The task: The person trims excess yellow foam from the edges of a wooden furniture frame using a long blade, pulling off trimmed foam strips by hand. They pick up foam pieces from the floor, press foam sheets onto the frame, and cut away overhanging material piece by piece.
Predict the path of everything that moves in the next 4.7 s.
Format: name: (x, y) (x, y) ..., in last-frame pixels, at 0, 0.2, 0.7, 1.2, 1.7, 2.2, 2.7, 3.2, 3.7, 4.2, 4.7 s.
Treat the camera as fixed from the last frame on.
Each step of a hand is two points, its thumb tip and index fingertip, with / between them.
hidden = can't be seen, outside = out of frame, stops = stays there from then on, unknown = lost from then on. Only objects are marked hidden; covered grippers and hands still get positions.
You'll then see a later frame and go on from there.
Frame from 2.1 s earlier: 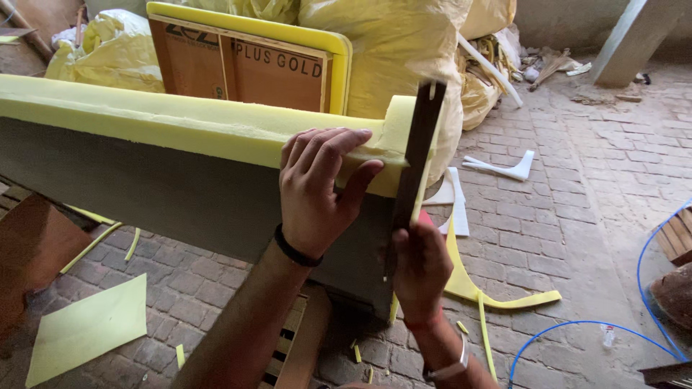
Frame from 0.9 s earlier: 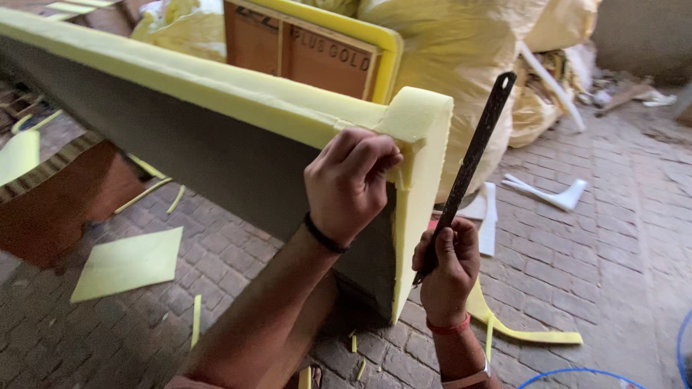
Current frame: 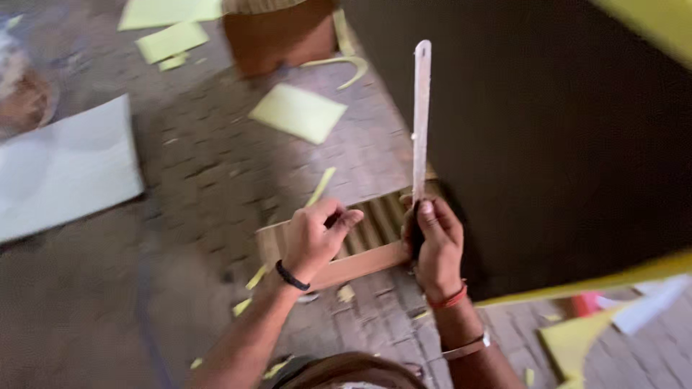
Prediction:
long metal hacksaw blade: (421, 146) (292, 160) (93, 167) (77, 116) (96, 48) (110, 6) outside outside outside outside outside
left hand: (361, 215)/(344, 218) (247, 239)/(240, 239) (58, 288)/(51, 290) (30, 209)/(31, 229) (41, 124)/(47, 123) (43, 44)/(39, 52) outside outside outside outside outside
right hand: (426, 201)/(409, 202) (292, 219)/(290, 212) (89, 221)/(91, 220) (69, 157)/(71, 161) (96, 90)/(95, 91) (101, 37)/(105, 36) outside outside outside outside outside

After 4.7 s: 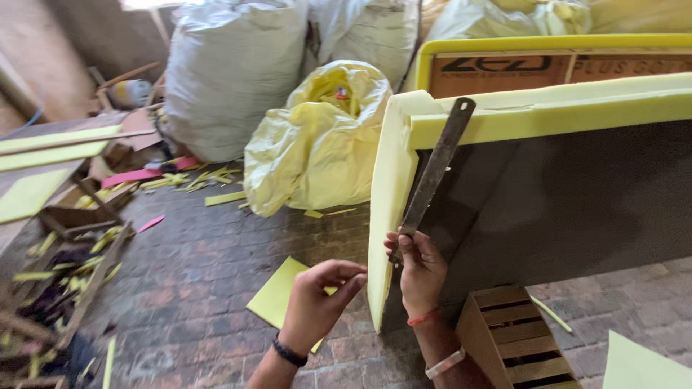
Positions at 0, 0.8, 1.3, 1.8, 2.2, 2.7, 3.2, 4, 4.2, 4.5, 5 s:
long metal hacksaw blade: (431, 178) (502, 174) (551, 223) (503, 188) (503, 191) (507, 175) (484, 206) (485, 200) (465, 218) (452, 232) (541, 252)
small yellow foam scrap: hidden hidden (424, 207) (424, 207) (418, 183) (419, 180) (415, 176) (403, 174) (398, 174) (382, 187) (329, 268)
left hand: (361, 279)/(360, 271) (410, 173)/(404, 129) (420, 212)/(407, 180) (410, 199)/(401, 175) (421, 192)/(408, 179) (415, 189)/(410, 177) (415, 189)/(409, 179) (405, 188)/(398, 180) (400, 189)/(395, 180) (380, 201)/(375, 188) (372, 226)/(379, 213)
right hand: (404, 239)/(400, 232) (432, 245)/(429, 244) (432, 264)/(429, 261) (417, 241)/(413, 238) (418, 243)/(418, 241) (416, 244)/(416, 241) (413, 247)/(409, 247) (405, 243)/(399, 242) (404, 247)/(400, 244) (403, 260)/(400, 257) (437, 269)/(436, 265)

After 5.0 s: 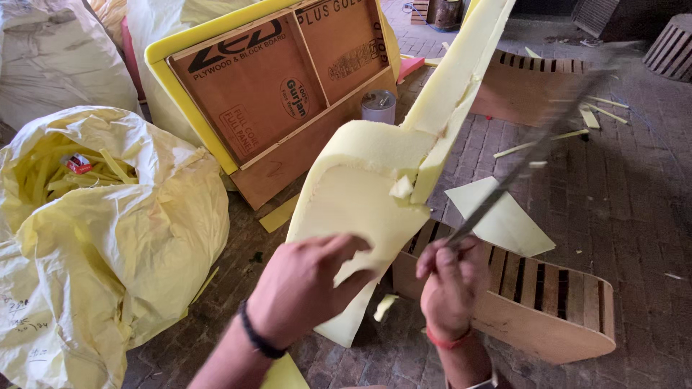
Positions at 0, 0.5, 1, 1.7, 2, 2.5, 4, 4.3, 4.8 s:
long metal hacksaw blade: (519, 168) (507, 102) (474, 93) (574, 107) (592, 123) (561, 129) (629, 74) (551, 44) (626, 36)
left hand: (370, 269)/(367, 249) (385, 269)/(407, 263) (407, 199)/(393, 127) (404, 219)/(400, 142) (404, 237)/(404, 139) (412, 209)/(389, 141) (413, 222)/(409, 149) (422, 176)/(396, 150) (426, 175)/(398, 147)
right hand: (448, 247)/(441, 245) (437, 184)/(450, 183) (417, 179)/(439, 184) (426, 185)/(449, 187) (439, 204)/(444, 195) (427, 202)/(436, 207) (488, 137)/(485, 153) (462, 122)/(466, 135) (473, 153)/(469, 162)

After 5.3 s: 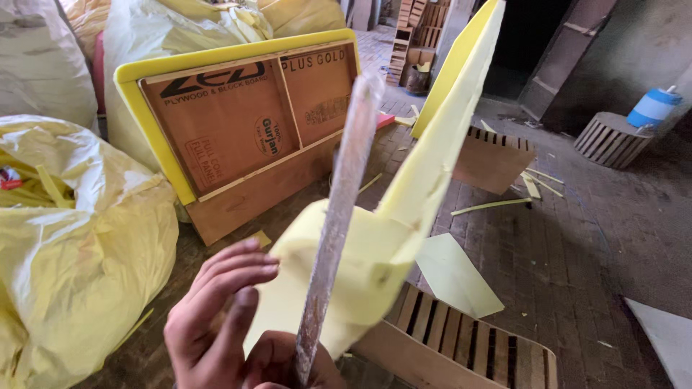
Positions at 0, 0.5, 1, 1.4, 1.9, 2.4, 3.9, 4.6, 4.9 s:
long metal hacksaw blade: (333, 232) (253, 205) (313, 219) (331, 177) (340, 202) (355, 177) (436, 92) (468, 76) (471, 67)
left hand: (250, 290)/(267, 271) (178, 291)/(206, 267) (256, 264)/(277, 248) (287, 232)/(303, 225) (313, 221)/(311, 226) (335, 193)/(334, 196) (427, 100)/(426, 105) (460, 84)/(460, 88) (465, 75)/(465, 79)
right hand: (258, 387)/(259, 378) (170, 278)/(172, 278) (255, 256)/(262, 250) (280, 221)/(298, 221) (456, 250)/(531, 278) (500, 236)/(583, 236) (502, 73)/(536, 38) (495, 53)/(519, 24) (496, 46)/(519, 20)

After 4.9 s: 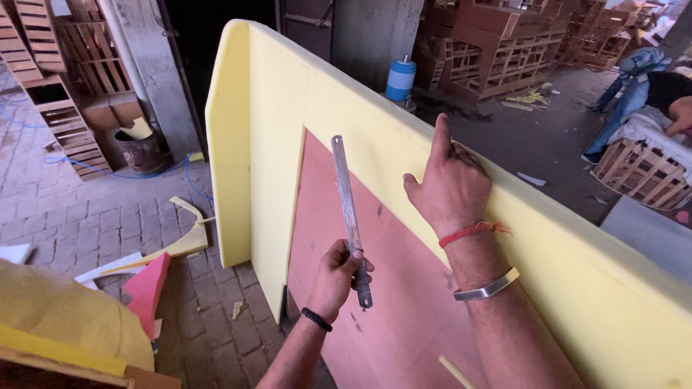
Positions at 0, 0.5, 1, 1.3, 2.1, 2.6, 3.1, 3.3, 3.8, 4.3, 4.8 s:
long metal hacksaw blade: (350, 221) (321, 173) (292, 149) (276, 136) (344, 172) outside hidden hidden hidden hidden hidden
left hand: (357, 250)/(361, 254) (324, 192)/(328, 196) (295, 169)/(299, 172) (278, 151)/(279, 156) (310, 198)/(316, 198) outside outside outside unknown
right hand: (409, 180)/(450, 116) (355, 133)/(383, 83) (321, 112)/(341, 64) (302, 95)/(323, 54) (317, 194)/(327, 187) outside outside outside unknown

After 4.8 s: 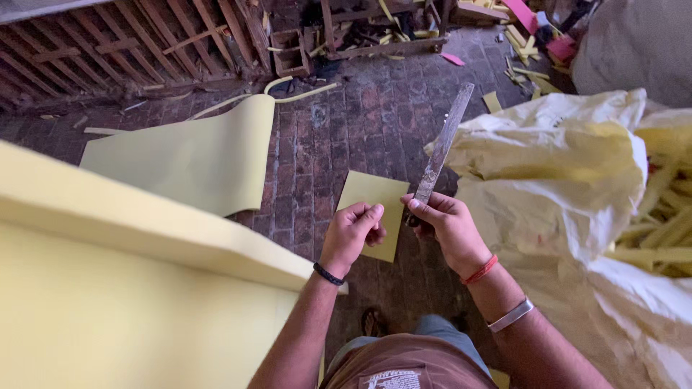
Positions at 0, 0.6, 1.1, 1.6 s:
long metal hacksaw blade: (440, 155) outside outside outside
left hand: (379, 207)/(378, 225) (380, 23)/(373, 22) outside outside
right hand: (415, 203)/(406, 201) (374, 21)/(367, 26) outside outside

